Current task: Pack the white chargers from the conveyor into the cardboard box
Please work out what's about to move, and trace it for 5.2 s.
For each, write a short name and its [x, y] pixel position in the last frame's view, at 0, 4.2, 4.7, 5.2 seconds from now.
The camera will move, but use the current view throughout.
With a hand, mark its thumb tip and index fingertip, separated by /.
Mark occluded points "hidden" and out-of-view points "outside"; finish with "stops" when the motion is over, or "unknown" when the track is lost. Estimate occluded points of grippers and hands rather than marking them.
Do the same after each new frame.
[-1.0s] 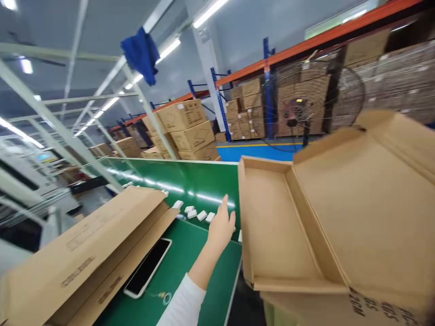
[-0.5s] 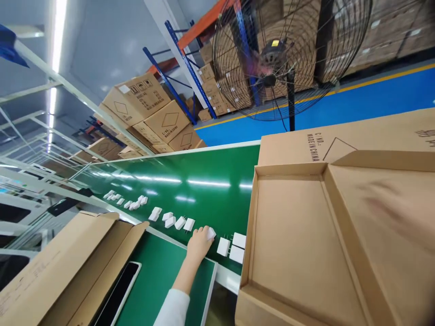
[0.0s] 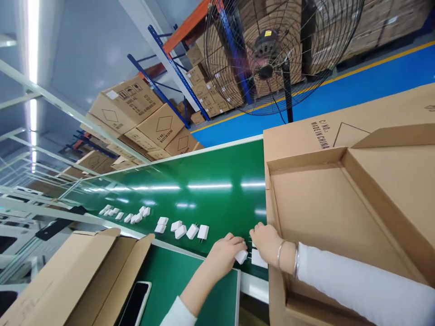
pair of white chargers: [198, 232] [227, 236] [231, 238] [254, 284]
left hand: [233, 252]/[248, 249] [225, 239]/[224, 231] [227, 235]/[231, 235] [237, 275]/[256, 272]

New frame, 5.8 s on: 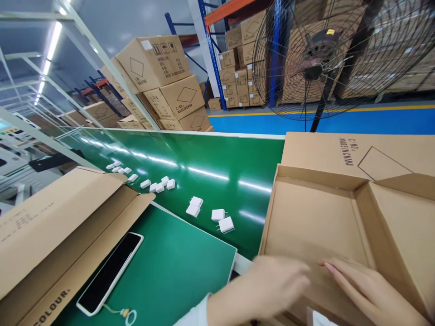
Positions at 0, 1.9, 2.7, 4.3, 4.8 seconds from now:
pair of white chargers: [222, 220] [268, 234] [290, 304] [290, 304] hidden
pair of white chargers: [194, 206] [194, 206] [194, 206] [268, 249] [288, 302]
left hand: [296, 272]/[306, 270] [256, 214]/[275, 220] [263, 249]/[267, 244] [276, 275]/[277, 238] [284, 308]/[270, 304]
right hand: [332, 270]/[321, 268] [324, 276]/[314, 266] [322, 272]/[313, 270] [324, 279]/[314, 273] unknown

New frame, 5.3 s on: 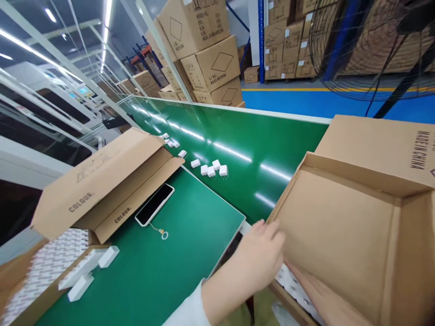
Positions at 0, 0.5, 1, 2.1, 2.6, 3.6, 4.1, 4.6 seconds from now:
stack of four white chargers: [214, 169] [214, 169] [214, 169] [214, 169] [214, 169] [237, 180] [236, 182] [245, 191]
left hand: [277, 249]/[282, 249] [185, 293]/[199, 265] [199, 285]/[200, 263] [199, 291]/[196, 271] [198, 290]/[195, 268] [227, 182]/[222, 177] [219, 185]/[219, 178] [239, 205]/[237, 187]
right hand: [314, 315]/[287, 267] [305, 321]/[302, 284] [304, 309]/[305, 277] [349, 263]/[335, 252] [349, 266]/[334, 253] [241, 183]/[245, 178] [241, 186]/[239, 178] [243, 194]/[243, 186]

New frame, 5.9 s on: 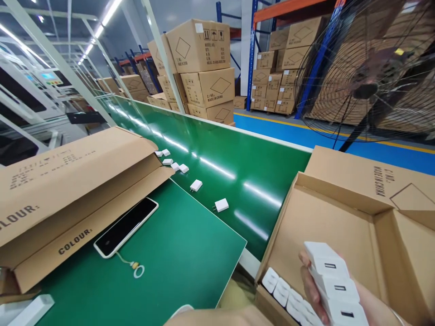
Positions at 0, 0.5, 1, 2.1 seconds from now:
stack of four white chargers: hidden [330, 296] [342, 287] outside
single white charger: [222, 206] [222, 206] [222, 206] [324, 251]

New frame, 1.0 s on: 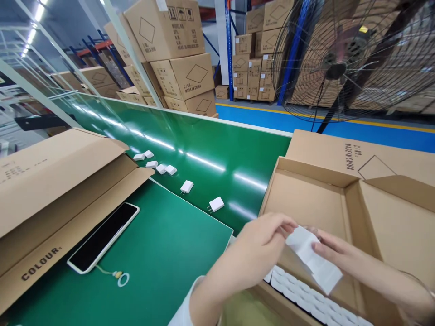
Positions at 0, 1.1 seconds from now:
stack of four white chargers: [313, 259] [329, 294]
single white charger: [216, 205] [289, 232]
left hand: [282, 236]/[304, 234] [273, 235]/[286, 219]
right hand: [307, 244]/[295, 243] [320, 274]/[315, 287]

